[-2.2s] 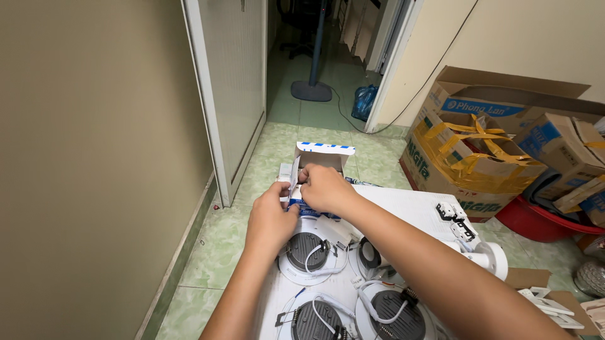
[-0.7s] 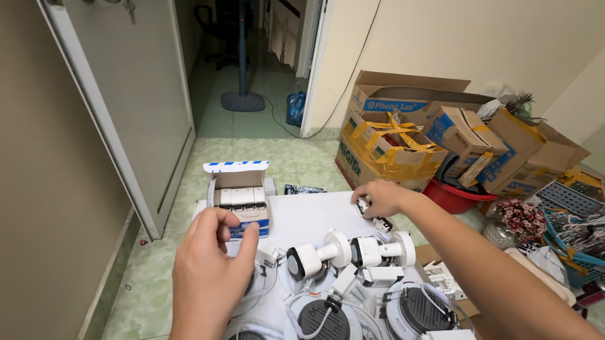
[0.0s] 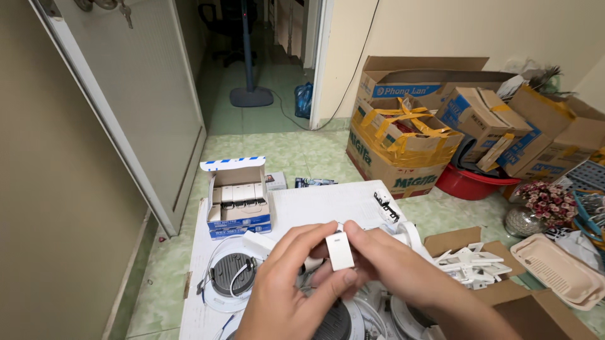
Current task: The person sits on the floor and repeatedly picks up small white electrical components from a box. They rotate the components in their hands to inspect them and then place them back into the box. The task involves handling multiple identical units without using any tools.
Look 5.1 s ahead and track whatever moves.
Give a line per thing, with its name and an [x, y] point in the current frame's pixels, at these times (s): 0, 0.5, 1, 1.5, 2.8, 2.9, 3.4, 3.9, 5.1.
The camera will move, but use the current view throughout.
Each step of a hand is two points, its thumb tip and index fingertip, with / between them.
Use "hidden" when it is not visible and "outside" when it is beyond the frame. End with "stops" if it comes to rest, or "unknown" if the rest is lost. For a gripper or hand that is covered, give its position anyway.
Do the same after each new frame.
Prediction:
white switch module: [339, 250] [351, 256] [354, 257] [354, 256] [350, 261] stops
left hand: [349, 271]/[339, 225] [355, 279]/[343, 233] [357, 279]/[345, 234] [353, 278]/[346, 237] [359, 285]/[348, 240] [358, 285]/[349, 240] [361, 282]/[348, 235] [354, 275]/[347, 242] [354, 281]/[348, 238]
right hand: [345, 226]/[318, 267] [358, 272]/[342, 237] [360, 275]/[350, 237] [370, 267]/[351, 239] [362, 280]/[349, 237] [367, 272]/[348, 238] [358, 276]/[350, 243] [362, 277]/[348, 243] [351, 286]/[345, 239]

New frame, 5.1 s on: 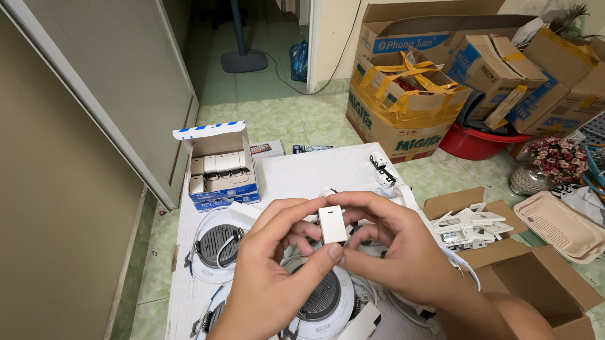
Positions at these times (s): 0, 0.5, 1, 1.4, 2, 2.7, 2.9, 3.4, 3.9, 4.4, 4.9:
white switch module: [332, 225] [332, 227] [331, 227] [333, 228] [330, 227] [327, 227] [328, 226] [329, 227] [335, 226] [325, 236] [327, 231]
left hand: [336, 247]/[329, 201] [337, 247]/[328, 200] [324, 239]/[320, 210] [321, 236]/[320, 209] [336, 246]/[319, 209] [331, 242]/[319, 210] [323, 241]/[317, 208] [321, 237]/[319, 207] [317, 232]/[330, 219] [314, 227]/[326, 224] [324, 246]/[323, 225]
right hand: [335, 252]/[329, 203] [332, 248]/[330, 204] [330, 253]/[329, 203] [328, 254]/[334, 205] [330, 246]/[325, 203] [331, 244]/[323, 206] [332, 247]/[325, 201] [325, 253]/[325, 205] [331, 246]/[329, 203] [329, 256]/[321, 214] [327, 252]/[321, 209]

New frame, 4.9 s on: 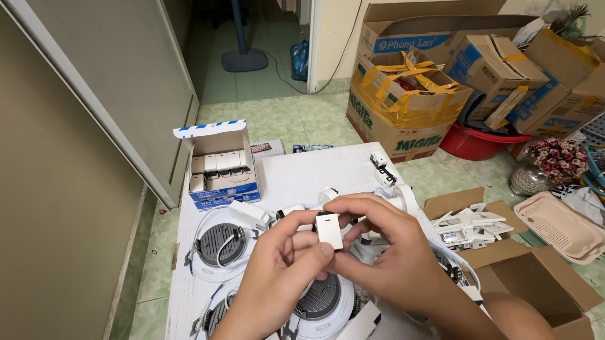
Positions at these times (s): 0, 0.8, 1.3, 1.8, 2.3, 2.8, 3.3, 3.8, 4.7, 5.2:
white switch module: [329, 231] [328, 230] [316, 226] [213, 175] [206, 182] stops
white switch module: [378, 161] [378, 161] [378, 161] [378, 161] [378, 161] [378, 161] [373, 161] [319, 194] [326, 223] [336, 225]
left hand: [326, 246]/[325, 225] [324, 242]/[325, 224] [318, 241]/[315, 224] [173, 197]/[172, 193] [196, 197]/[185, 181] [194, 200]/[170, 179] [189, 190]/[167, 168] [305, 223]/[299, 205] [323, 245]/[321, 200] [331, 248]/[328, 200]
right hand: [329, 252]/[323, 209] [323, 254]/[321, 210] [323, 246]/[311, 205] [222, 190]/[213, 165] [215, 187]/[217, 170] [279, 150]/[285, 158] [364, 164]/[369, 153] [319, 207]/[307, 183] [335, 241]/[326, 205] [337, 246]/[330, 204]

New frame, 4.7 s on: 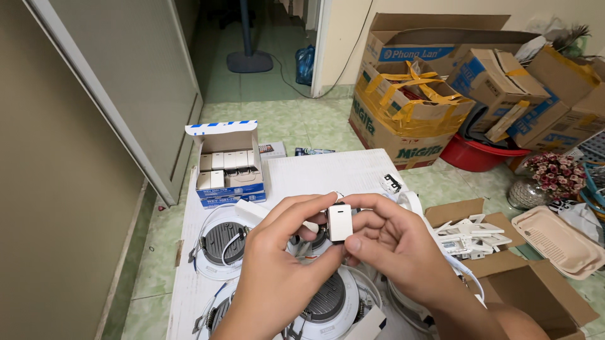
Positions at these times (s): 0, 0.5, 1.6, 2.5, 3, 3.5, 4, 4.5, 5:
white switch module: [339, 222] [350, 225] [352, 226] [344, 228] [350, 225] [347, 228] [350, 225] [346, 225] [349, 230]
left hand: [338, 243]/[339, 199] [347, 246]/[346, 199] [356, 248]/[351, 207] [358, 248]/[347, 206] [349, 247]/[347, 202] [354, 246]/[346, 208] [355, 247]/[353, 209] [350, 245]/[343, 202] [355, 250]/[348, 206]
right hand: [348, 240]/[339, 204] [351, 245]/[343, 204] [359, 237]/[342, 210] [362, 238]/[344, 206] [353, 245]/[349, 207] [347, 252]/[344, 210] [356, 243]/[343, 211] [345, 254]/[343, 208] [344, 253]/[345, 207]

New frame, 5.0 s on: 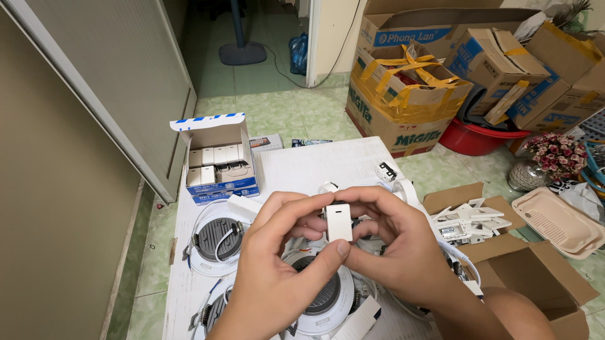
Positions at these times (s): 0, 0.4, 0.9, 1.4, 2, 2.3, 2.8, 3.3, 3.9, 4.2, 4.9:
white switch module: [338, 222] [328, 223] [333, 225] [334, 222] [335, 223] [330, 222] [329, 218] [333, 221] [338, 222] [329, 232] [331, 222]
left hand: [343, 243]/[335, 197] [339, 239]/[325, 202] [327, 230]/[325, 203] [335, 233]/[323, 202] [334, 235]/[323, 203] [342, 238]/[322, 205] [327, 232]/[319, 202] [325, 230]/[319, 209] [320, 227]/[332, 216] [318, 222]/[329, 218] [330, 239]/[328, 213]
right hand: [335, 246]/[334, 199] [334, 244]/[328, 199] [329, 248]/[333, 201] [335, 241]/[333, 201] [337, 241]/[331, 200] [333, 237]/[327, 201] [331, 239]/[330, 194] [327, 245]/[331, 198] [330, 243]/[334, 197] [330, 252]/[324, 207] [330, 244]/[326, 200]

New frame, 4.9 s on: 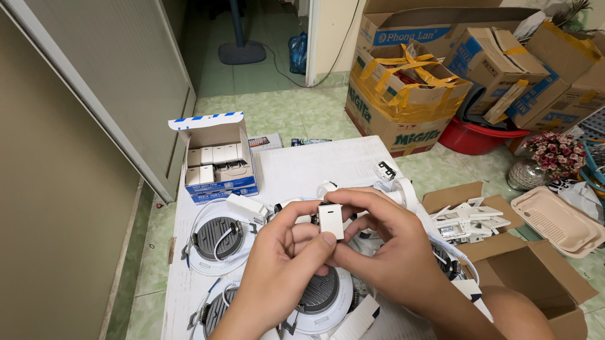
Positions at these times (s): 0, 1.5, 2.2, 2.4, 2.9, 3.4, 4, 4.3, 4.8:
white switch module: [331, 221] [271, 201] [219, 164] [216, 171] stops
white switch module: [385, 170] [385, 170] [385, 170] [385, 170] [385, 170] [381, 169] [328, 215] [325, 217] [332, 223]
left hand: [330, 238]/[327, 212] [260, 203]/[267, 200] [193, 204]/[180, 196] [197, 204]/[183, 196] [194, 202]/[182, 200] [234, 206]/[224, 210] [332, 238]/[314, 198] [336, 248]/[319, 200] [337, 249]/[329, 197]
right hand: [330, 243]/[326, 199] [276, 221]/[259, 186] [227, 175]/[224, 152] [228, 182]/[223, 165] [306, 121]/[294, 123] [371, 177]/[378, 168] [327, 230]/[318, 203] [346, 234]/[334, 199] [344, 238]/[328, 200]

